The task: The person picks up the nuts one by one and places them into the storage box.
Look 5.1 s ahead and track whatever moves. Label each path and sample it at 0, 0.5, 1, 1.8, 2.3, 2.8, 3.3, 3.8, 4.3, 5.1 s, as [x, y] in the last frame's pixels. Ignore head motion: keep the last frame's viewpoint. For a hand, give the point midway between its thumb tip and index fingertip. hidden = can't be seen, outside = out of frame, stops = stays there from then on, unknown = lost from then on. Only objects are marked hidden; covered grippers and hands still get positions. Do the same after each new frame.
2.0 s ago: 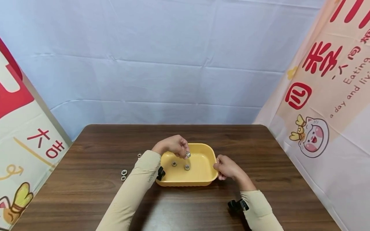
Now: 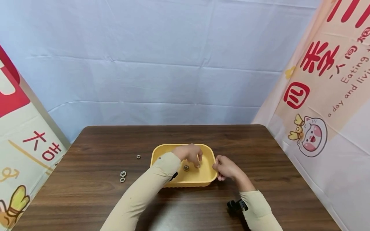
left hand: [204, 164] [202, 162] [195, 158] [177, 156] [168, 154] [159, 155] [151, 156] [146, 153] [142, 155] [144, 157]

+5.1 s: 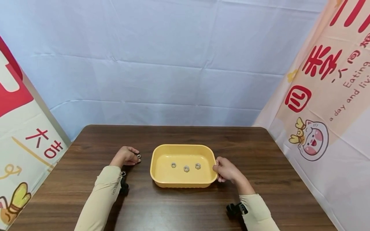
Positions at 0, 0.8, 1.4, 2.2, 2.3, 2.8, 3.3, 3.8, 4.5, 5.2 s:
small silver hex nut: [139, 156] [141, 156] [142, 153] [144, 151] [146, 151] [153, 149] [161, 148] [168, 147] [176, 150] [183, 158]
left hand: [144, 157] [146, 157] [146, 153] [149, 153] [151, 152] [159, 150] [166, 149] [172, 149] [180, 151] [185, 158]

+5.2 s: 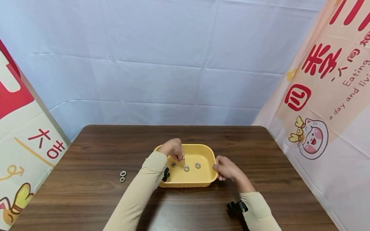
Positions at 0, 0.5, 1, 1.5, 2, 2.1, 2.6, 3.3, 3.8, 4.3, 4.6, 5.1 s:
left hand: [185, 158] [186, 162] [183, 160] [187, 160] [197, 158] [196, 157] [191, 157] [179, 158] [170, 158] [163, 159] [158, 160] [150, 161]

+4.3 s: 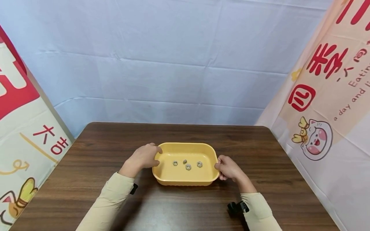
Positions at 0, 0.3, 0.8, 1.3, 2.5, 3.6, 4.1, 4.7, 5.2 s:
left hand: [165, 158] [160, 158] [152, 160] [145, 164] [130, 165] [130, 172] [130, 172] [129, 172] [133, 168]

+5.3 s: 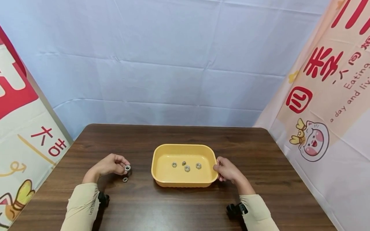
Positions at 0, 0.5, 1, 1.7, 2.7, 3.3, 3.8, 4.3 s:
large silver hex nut: [128, 168] [132, 164] [141, 161] [146, 158] [155, 155] [164, 153] [169, 152] [174, 154]
left hand: [132, 169] [136, 166] [146, 163] [151, 160] [159, 158] [167, 155] [173, 154] [176, 155]

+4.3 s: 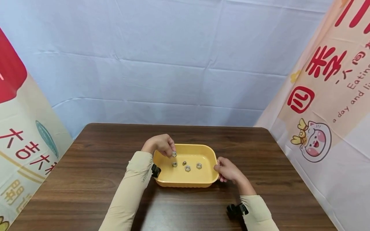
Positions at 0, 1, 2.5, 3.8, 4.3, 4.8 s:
large silver hex nut: [174, 154] [182, 161] [182, 165] stops
left hand: [176, 155] [184, 161] [191, 158] [170, 156] [162, 157] [154, 160]

